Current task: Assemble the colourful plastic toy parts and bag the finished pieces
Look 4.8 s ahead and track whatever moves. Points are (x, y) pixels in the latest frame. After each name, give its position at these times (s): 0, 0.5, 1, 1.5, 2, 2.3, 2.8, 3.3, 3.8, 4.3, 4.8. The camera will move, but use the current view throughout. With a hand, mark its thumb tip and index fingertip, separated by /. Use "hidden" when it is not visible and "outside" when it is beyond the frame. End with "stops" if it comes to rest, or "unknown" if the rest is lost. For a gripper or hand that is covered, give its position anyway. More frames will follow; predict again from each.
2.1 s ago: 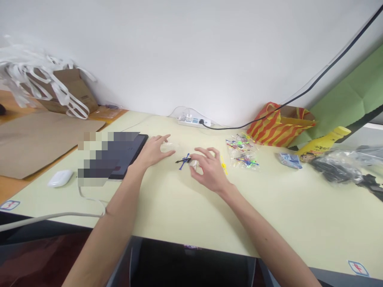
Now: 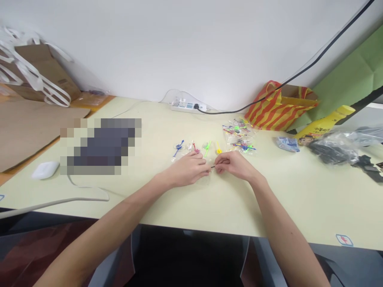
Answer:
clear plastic bag: (205, 177) (203, 177) (202, 178) hidden hidden hidden (195, 168) (197, 163) (196, 163) (190, 180) (197, 183)
black plastic toy piece: (212, 167) (209, 166) (208, 166) hidden hidden hidden (195, 158) (200, 151) (199, 151) (191, 173) hidden
left hand: (209, 174)/(206, 174) (211, 176)/(203, 175) (210, 174)/(199, 178) (208, 170)/(201, 175) (210, 169)/(198, 178) (210, 171)/(198, 180) (188, 143)/(190, 152) (189, 138)/(185, 150) (187, 141)/(183, 146) (199, 157)/(198, 158) (211, 171)/(215, 161)
right hand: (219, 168)/(215, 168) (219, 168)/(213, 168) (212, 165)/(212, 169) (206, 165)/(208, 167) (202, 167)/(201, 169) (203, 168)/(204, 171) (211, 162)/(210, 165) (218, 159)/(212, 161) (218, 156)/(213, 159) (204, 170)/(203, 172) (206, 172)/(204, 175)

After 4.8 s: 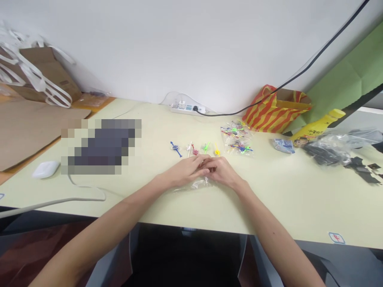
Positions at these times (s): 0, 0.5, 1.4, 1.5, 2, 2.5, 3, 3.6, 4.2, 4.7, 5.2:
clear plastic bag: (195, 183) (198, 184) (194, 184) (194, 180) (202, 181) (204, 177) (201, 179) (202, 181) (200, 181) stops
blue plastic toy piece: (175, 148) (175, 148) (177, 134) (194, 138) (224, 164) (219, 175) (204, 176) (206, 179) hidden hidden hidden
left hand: (209, 171)/(212, 161) (211, 178)/(215, 157) (207, 182)/(211, 166) (206, 180)/(210, 161) (210, 181)/(207, 181) (209, 174)/(208, 176) (209, 173)/(208, 173) stops
right hand: (204, 172)/(202, 175) (211, 167)/(211, 169) (184, 138)/(179, 133) (201, 141)/(199, 134) (228, 167)/(225, 160) (223, 180)/(223, 172) (208, 181)/(205, 180) (207, 184)/(204, 185) (205, 181)/(203, 184) (202, 181)/(208, 183) (202, 184)/(207, 184)

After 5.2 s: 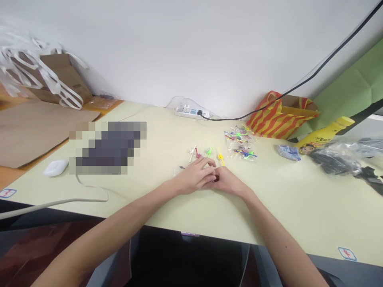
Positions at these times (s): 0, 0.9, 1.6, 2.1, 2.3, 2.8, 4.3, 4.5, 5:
clear plastic bag: (200, 185) (200, 185) (200, 179) (203, 176) (203, 177) (196, 179) (194, 182) (195, 182) (199, 179)
white plastic toy piece: (192, 151) (183, 153) (221, 166) (208, 171) (208, 169) hidden hidden hidden hidden
red plastic toy piece: (198, 155) (198, 155) (198, 155) hidden hidden hidden (192, 151) (197, 142) (227, 163)
left hand: (215, 178)/(214, 179) (213, 180)/(210, 181) (209, 171)/(210, 174) (209, 167)/(208, 171) (210, 166)/(208, 172) (210, 168)/(208, 174) (208, 176)/(208, 177) (207, 176)/(207, 177) (207, 171)/(209, 172)
right hand: (205, 188)/(210, 188) (190, 150)/(190, 152) (230, 167)/(229, 168) (215, 168)/(214, 172) (208, 170)/(204, 173) (200, 176)/(198, 182) (199, 154)/(197, 155) (197, 146)/(197, 145) (230, 169)/(227, 167)

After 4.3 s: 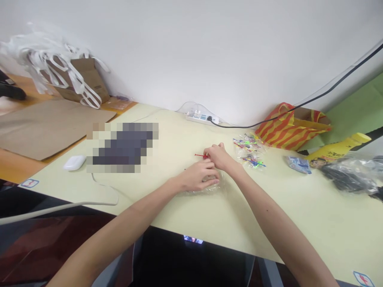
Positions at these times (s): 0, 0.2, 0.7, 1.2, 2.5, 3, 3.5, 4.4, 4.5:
red plastic toy piece: (202, 155) (209, 148) (239, 171) (226, 181) (211, 190) (207, 187) (212, 186) stops
green plastic toy piece: (220, 156) (220, 156) (220, 156) (220, 156) (219, 153) (229, 159) (228, 181) (234, 180) (232, 180)
right hand: (208, 159)/(207, 160) (209, 151)/(208, 150) (241, 177)/(237, 174) (218, 186)/(218, 193) (216, 157)/(220, 153) (233, 162)/(231, 156) (230, 185)/(224, 181) (240, 184)/(232, 181) (240, 185)/(230, 182)

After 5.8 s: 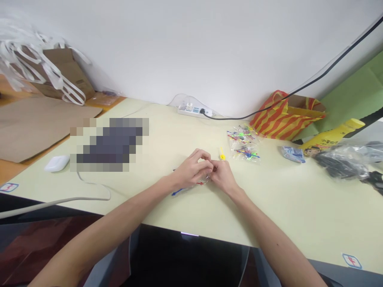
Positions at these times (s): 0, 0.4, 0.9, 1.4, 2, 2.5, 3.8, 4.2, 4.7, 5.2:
clear plastic bag: (196, 183) (196, 183) (200, 179) (197, 180) (195, 182) (193, 184) (197, 176) (199, 171) stops
yellow plastic toy piece: (223, 156) (223, 156) (224, 157) (225, 164) (198, 182) (196, 184) hidden hidden hidden (197, 173)
left hand: (210, 170)/(212, 172) (211, 172)/(212, 173) (211, 171)/(212, 172) (209, 168)/(211, 169) (209, 169)/(210, 171) (210, 171)/(211, 172) (207, 163)/(208, 158) (206, 162)/(206, 160) (206, 161)/(204, 160) (205, 158)/(204, 158)
right hand: (209, 172)/(208, 175) (216, 170)/(211, 172) (220, 163)/(221, 159) (232, 162)/(233, 162) (207, 176)/(203, 177) (203, 181)/(201, 183) (201, 177)/(197, 177) (206, 170)/(201, 168) (200, 175)/(196, 176) (207, 171)/(204, 174)

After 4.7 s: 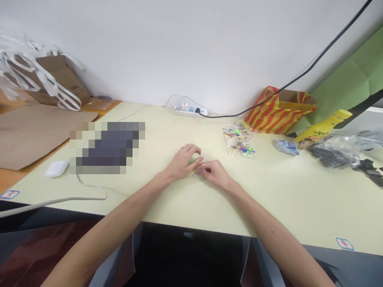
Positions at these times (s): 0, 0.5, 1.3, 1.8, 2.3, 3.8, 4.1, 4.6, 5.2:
clear plastic bag: (195, 168) (194, 169) (195, 167) (194, 167) (192, 169) (193, 167) (193, 168) (194, 161) (203, 151)
left hand: (201, 158)/(201, 157) (201, 155)/(200, 155) (200, 156)/(201, 157) (200, 155)/(200, 157) (198, 152)/(200, 152) (200, 155)/(200, 151) (200, 154)/(199, 151) (194, 147)/(191, 142) (206, 167)/(212, 153)
right hand: (198, 172)/(193, 173) (203, 168)/(201, 171) (199, 168)/(195, 169) (202, 166)/(196, 171) (197, 168)/(199, 172) (204, 163)/(207, 166) (204, 163)/(206, 165) (202, 158)/(206, 146) (207, 155)/(207, 150)

